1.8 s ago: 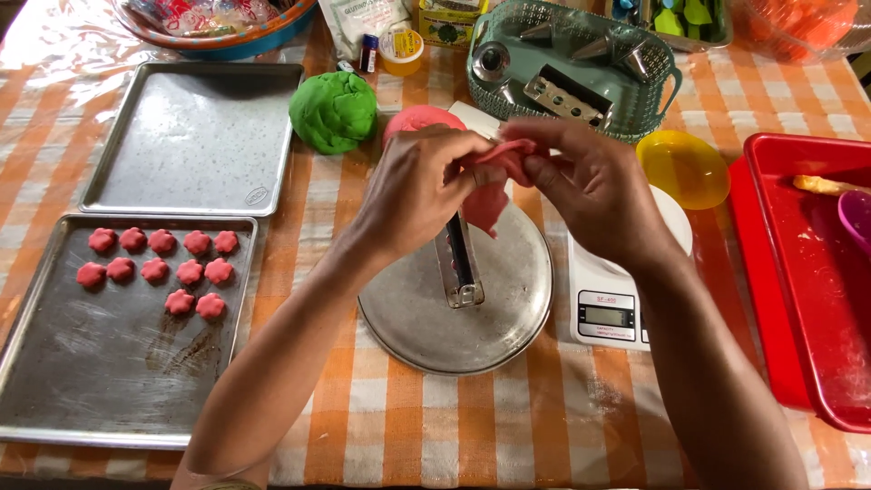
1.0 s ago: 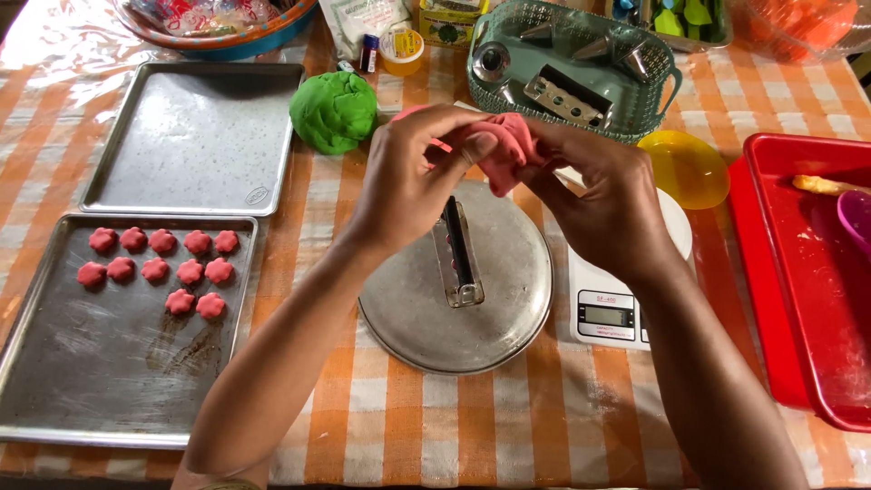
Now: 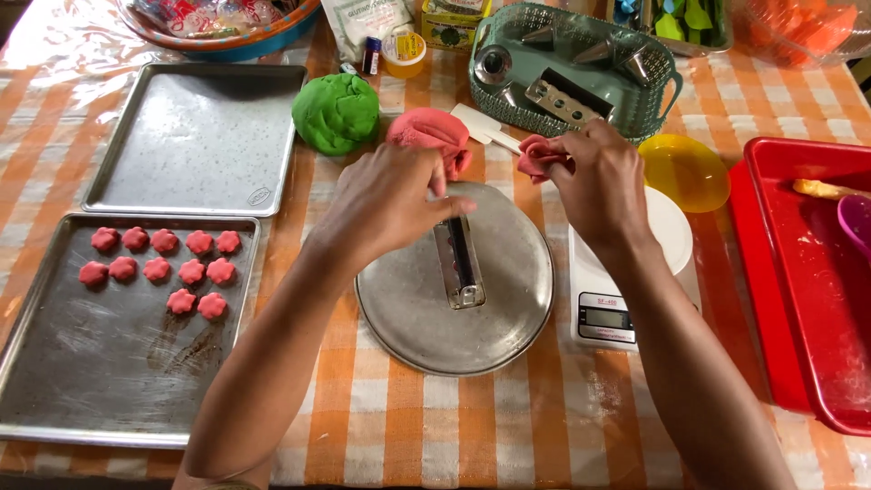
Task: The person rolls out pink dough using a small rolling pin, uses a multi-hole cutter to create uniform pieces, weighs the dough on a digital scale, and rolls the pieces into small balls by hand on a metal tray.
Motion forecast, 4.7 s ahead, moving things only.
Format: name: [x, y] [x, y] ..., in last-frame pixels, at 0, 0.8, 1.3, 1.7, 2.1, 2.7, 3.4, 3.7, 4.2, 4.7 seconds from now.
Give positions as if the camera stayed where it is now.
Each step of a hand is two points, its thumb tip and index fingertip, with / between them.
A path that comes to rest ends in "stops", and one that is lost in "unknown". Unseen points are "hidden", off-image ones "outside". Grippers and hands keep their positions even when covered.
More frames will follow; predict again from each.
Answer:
small lump of pink dough: [539, 157] [535, 179] stops
metal multi-hole cutter with black handle: [459, 257] [457, 252] [453, 251] [451, 251] [451, 250] [452, 242] [494, 248] [495, 248] [508, 228] [508, 216]
left hand: [468, 206]/[438, 200] [405, 251]/[397, 232] [406, 239]/[401, 233] [397, 228]/[397, 233] [395, 221]/[399, 232] [400, 234]/[398, 230] [416, 260]/[403, 231] stops
right hand: [546, 165]/[552, 152] [462, 226]/[465, 208] [445, 252]/[457, 200] [447, 247]/[458, 196] [446, 247]/[458, 196] [452, 237]/[463, 185] [494, 243]/[497, 198] [491, 243]/[496, 192] [516, 211]/[518, 196] [517, 202]/[507, 208]

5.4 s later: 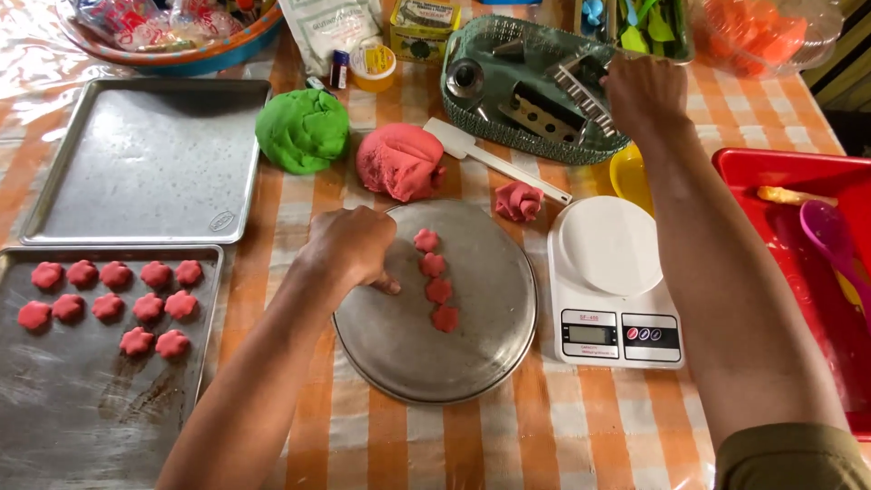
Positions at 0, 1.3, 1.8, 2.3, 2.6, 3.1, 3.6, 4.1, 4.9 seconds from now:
pink flower-shaped dough piece: [426, 241] [426, 241] [433, 248] [437, 232] [446, 214] [440, 195] [329, 231] [81, 338] [91, 342]
left hand: [398, 299]/[371, 255] [406, 298]/[389, 260] [407, 302]/[386, 263] [417, 293]/[390, 240] [412, 184]/[429, 195] [444, 199]/[442, 193] [331, 226]/[337, 209] [87, 330]/[83, 332] [63, 314]/[45, 323]
right hand: [610, 88]/[627, 87] [450, 251]/[433, 239] [432, 259]/[427, 233] [438, 229]/[430, 216] [454, 209]/[446, 196] [461, 193]/[445, 188] [418, 251]/[407, 231] [278, 342]/[269, 337] [449, 248]/[441, 243]

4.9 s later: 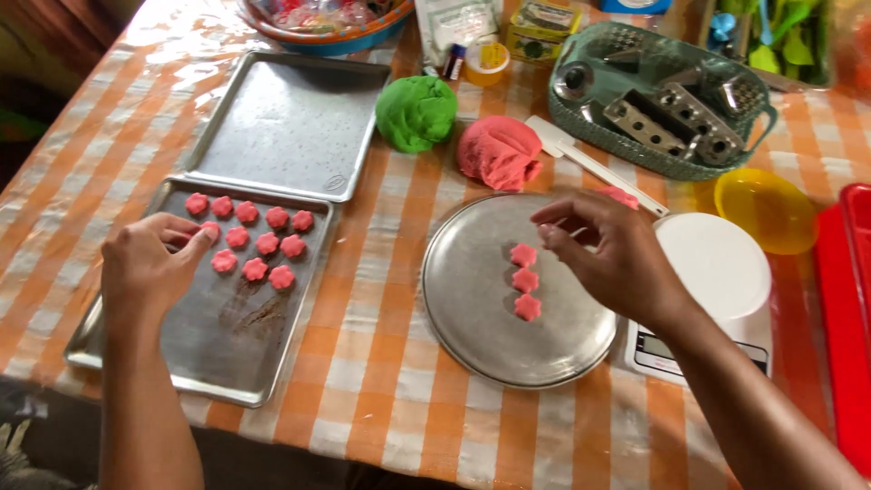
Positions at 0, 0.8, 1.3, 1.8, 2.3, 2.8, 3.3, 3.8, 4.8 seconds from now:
pink flower-shaped dough piece: [524, 255] [524, 255] [523, 254] [528, 252] [544, 231] [531, 237] [270, 217] [192, 255] [194, 256]
left hand: [215, 231]/[200, 237] [498, 234]/[509, 235] [504, 233]/[519, 233] [512, 225]/[523, 223] [539, 221]/[542, 223] [535, 248]/[529, 238] [274, 219]/[267, 204] [192, 250]/[196, 256] [508, 235]/[519, 237]
right hand: [543, 230]/[535, 225] [532, 265]/[532, 254] [524, 257]/[531, 244] [526, 260]/[526, 235] [550, 232]/[553, 213] [558, 222]/[555, 214] [443, 264]/[436, 245] [449, 271]/[438, 259] [519, 289]/[534, 281]

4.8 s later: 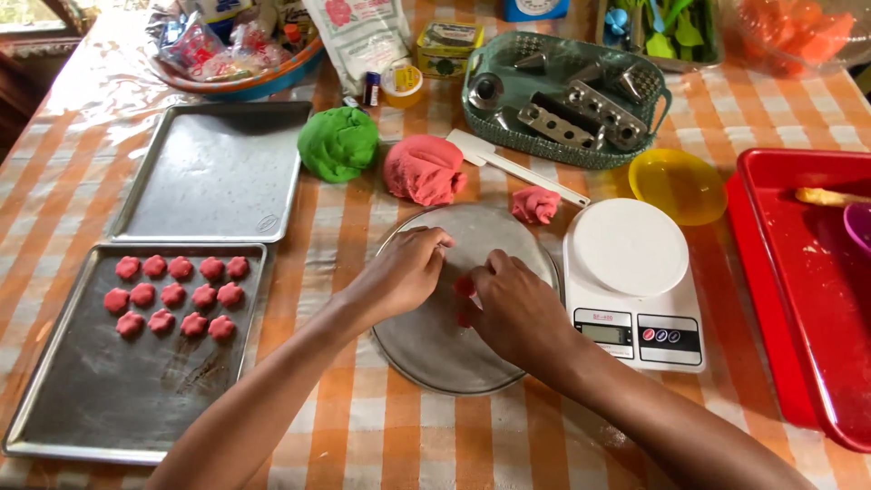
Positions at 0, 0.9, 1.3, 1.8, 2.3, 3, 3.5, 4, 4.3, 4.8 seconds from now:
pink flower-shaped dough piece: [465, 286] [463, 251] [386, 229] [77, 319] [90, 331] stops
pink flower-shaped dough piece: [468, 314] [468, 314] [468, 314] [468, 314] [468, 314] [468, 314] [465, 311] [457, 301] [452, 283] [110, 216]
left hand: [437, 251]/[451, 251] [466, 261]/[466, 246] [390, 237]/[387, 221] [86, 315]/[80, 320] [97, 329]/[89, 331] [405, 285]/[425, 262] [431, 304]/[451, 272] [441, 296]/[455, 280] [458, 290]/[456, 277] [118, 211]/[112, 205]
right hand: [456, 302]/[472, 291] [475, 247]/[476, 241] [463, 258]/[463, 249] [301, 314]/[295, 301] [348, 288]/[342, 281] [472, 323]/[475, 297] [462, 325]/[469, 309] [465, 307]/[468, 294] [467, 288]/[467, 277] [418, 283]/[419, 271]

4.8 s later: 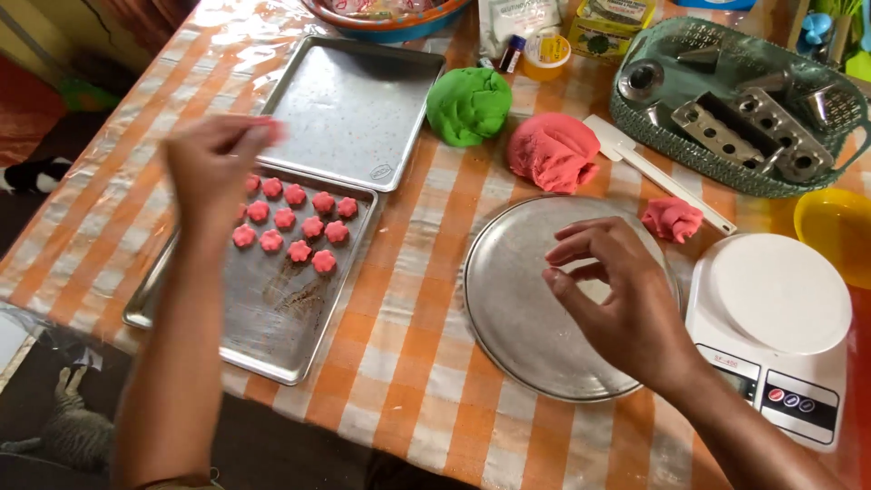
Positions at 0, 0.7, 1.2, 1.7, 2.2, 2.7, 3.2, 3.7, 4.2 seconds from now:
pink flower-shaped dough piece: [269, 131] [228, 175] [235, 177] [245, 178] stops
left hand: [276, 127]/[272, 120] [231, 171]/[223, 170] [224, 129]/[223, 132] [551, 346]/[538, 279] [548, 358]/[526, 283] [531, 344]/[539, 246] [525, 359]/[538, 241] [498, 346]/[504, 231] [492, 335]/[499, 234]
right hand: [550, 272]/[553, 260] [512, 310]/[510, 295] [567, 285]/[571, 270] [595, 340]/[609, 273] [563, 353]/[553, 302] [710, 260]/[722, 240] [827, 196]/[856, 179] [518, 316]/[549, 252] [523, 345]/[570, 291]

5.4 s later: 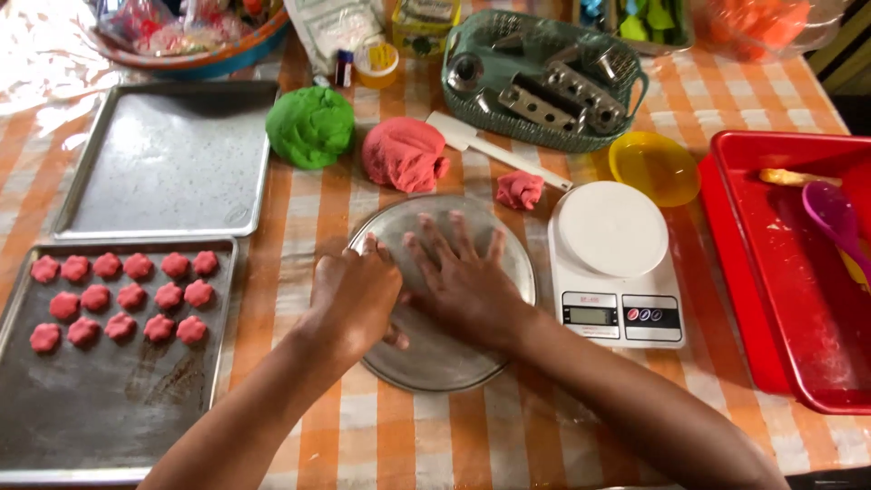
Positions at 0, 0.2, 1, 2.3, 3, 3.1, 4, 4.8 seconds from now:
small lump of pink dough: [519, 191] [519, 191] [519, 191] [519, 191] [510, 198] [512, 195] [633, 205] [628, 226]
right hand: [400, 298]/[408, 235] [404, 391]/[429, 300] [649, 344]/[637, 315] [669, 282]/[663, 258] [516, 210]/[506, 190] [521, 205]/[509, 187] [629, 213]/[644, 189] [629, 186]/[666, 176]

